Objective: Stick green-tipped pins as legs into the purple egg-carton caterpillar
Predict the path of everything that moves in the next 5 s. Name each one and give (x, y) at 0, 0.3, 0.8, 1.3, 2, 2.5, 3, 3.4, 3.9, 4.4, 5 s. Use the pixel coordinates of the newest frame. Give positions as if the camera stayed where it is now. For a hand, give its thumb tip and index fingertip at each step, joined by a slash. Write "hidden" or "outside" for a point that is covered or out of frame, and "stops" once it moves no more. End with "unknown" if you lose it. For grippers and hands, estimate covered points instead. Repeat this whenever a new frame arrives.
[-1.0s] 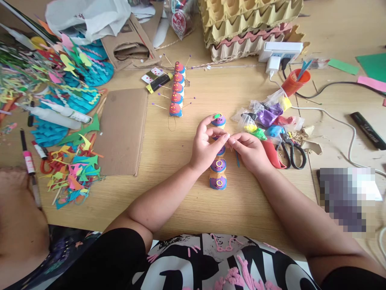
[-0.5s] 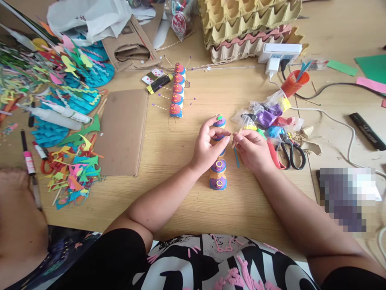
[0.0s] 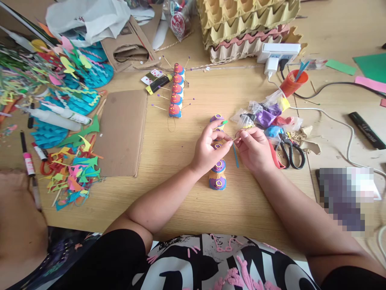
small green clay lump: (222, 123) (223, 123) (223, 123) (223, 122) (222, 123) (219, 121) (218, 119) (218, 120) (218, 119) (222, 125) (231, 136)
left hand: (231, 141)/(224, 121) (230, 141)/(224, 121) (230, 140)/(223, 121) (229, 140)/(222, 120) (230, 138)/(223, 121) (230, 139)/(220, 120) (230, 136)/(218, 119) (229, 136)/(219, 120) (229, 136)/(219, 120) (222, 131)/(222, 125) (229, 136)/(231, 136)
right hand: (241, 133)/(244, 137) (241, 134)/(244, 137) (240, 133)/(244, 137) (241, 133)/(244, 137) (230, 140)/(234, 141) (222, 148)/(225, 143) (224, 143)/(223, 144) (226, 141)/(224, 143) (230, 139)/(226, 145) (234, 135)/(232, 141) (233, 137)/(230, 139)

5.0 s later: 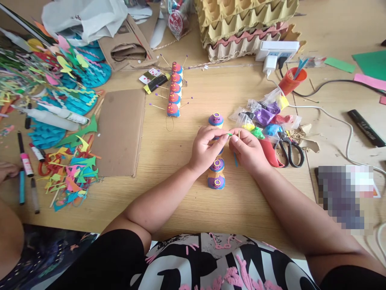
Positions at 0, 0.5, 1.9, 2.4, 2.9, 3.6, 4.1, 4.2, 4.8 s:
green-tipped toothpick pin: (239, 135) (242, 133) (243, 131) (236, 136) (233, 138) (228, 136) (230, 137) (230, 137) (226, 130)
left hand: (228, 135)/(229, 134) (229, 137)/(231, 130) (223, 130)/(223, 131) (223, 129)/(220, 130) (231, 137)/(230, 136) (224, 131)/(220, 135) (229, 134)/(227, 135) (229, 134)/(226, 135) (214, 124)/(213, 126)
right hand: (232, 135)/(228, 138) (233, 133)/(233, 139) (234, 133)/(236, 140) (228, 137)/(228, 142) (222, 140)/(225, 142) (224, 139)/(226, 143) (219, 139)/(227, 144) (219, 140)/(227, 144) (238, 131)/(240, 136)

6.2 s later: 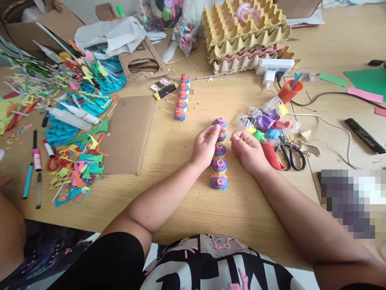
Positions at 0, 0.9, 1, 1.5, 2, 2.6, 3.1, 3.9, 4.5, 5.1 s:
green-tipped toothpick pin: (227, 132) (227, 134) (228, 132) (229, 134) (228, 134) (228, 135) (228, 136) (206, 123) stops
left hand: (219, 122)/(223, 132) (220, 124)/(224, 133) (221, 125)/(226, 130) (228, 129)/(226, 130) (225, 127)/(224, 131) (227, 128)/(225, 132) (221, 125)/(224, 132) (204, 120)/(204, 124) stops

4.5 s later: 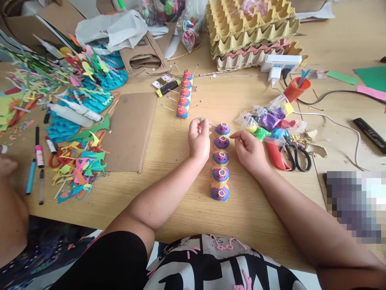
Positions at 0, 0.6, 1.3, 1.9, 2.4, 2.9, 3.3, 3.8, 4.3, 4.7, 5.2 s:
left hand: (205, 120)/(204, 121) (208, 120)/(206, 122) (208, 119)/(206, 122) (210, 119)/(208, 122) (211, 119)/(209, 122) (212, 120)/(210, 122) (212, 121)/(211, 123) (211, 121)/(210, 122) (212, 123)/(209, 121) (214, 122)/(210, 121) (211, 121)/(209, 122)
right hand: (236, 140)/(228, 137) (232, 140)/(229, 127) stops

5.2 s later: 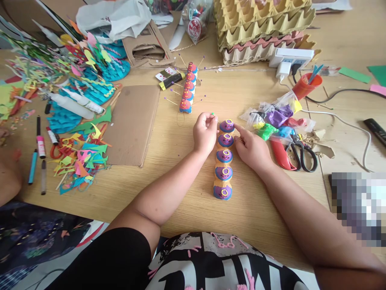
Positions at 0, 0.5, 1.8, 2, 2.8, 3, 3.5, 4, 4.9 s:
plain wooden toothpick: hidden hidden hidden hidden (259, 135) (258, 137) (255, 132) (245, 132) (252, 134)
left hand: (216, 116)/(214, 118) (216, 118)/(214, 118) (214, 120)/(210, 116) (213, 113)/(208, 116) (241, 133)/(238, 128) (242, 135)/(240, 128) (239, 130)/(239, 127) (243, 133)/(241, 128) (241, 130)/(237, 130)
right hand: (236, 138)/(233, 124) (238, 139)/(234, 125) (239, 136)/(236, 125) (247, 125)/(239, 124) (269, 115)/(254, 114) (267, 118)/(249, 115) (256, 119)/(250, 120) (247, 128)/(246, 136) (245, 127)/(247, 134)

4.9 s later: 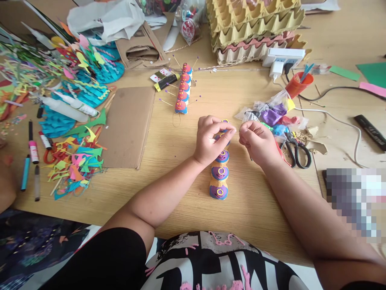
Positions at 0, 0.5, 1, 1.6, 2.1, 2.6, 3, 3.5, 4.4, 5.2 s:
plain wooden toothpick: (247, 133) (236, 128) (237, 129) (238, 133) (244, 140) (244, 139) (240, 125) stops
left hand: (236, 129)/(232, 129) (232, 127)/(233, 127) (235, 129)/(236, 128) (238, 133)/(234, 131) (244, 140)/(241, 138) (242, 137)/(239, 137) (229, 123)/(227, 125) (232, 128)/(231, 125) (231, 125)/(231, 122) (230, 124)/(231, 124)
right hand: (239, 126)/(242, 133) (237, 128)/(237, 129) (238, 130)/(237, 134) (242, 129)/(241, 138) (235, 137)/(237, 138) (234, 137)/(237, 139) (249, 116)/(249, 126) (243, 123)/(248, 132) stops

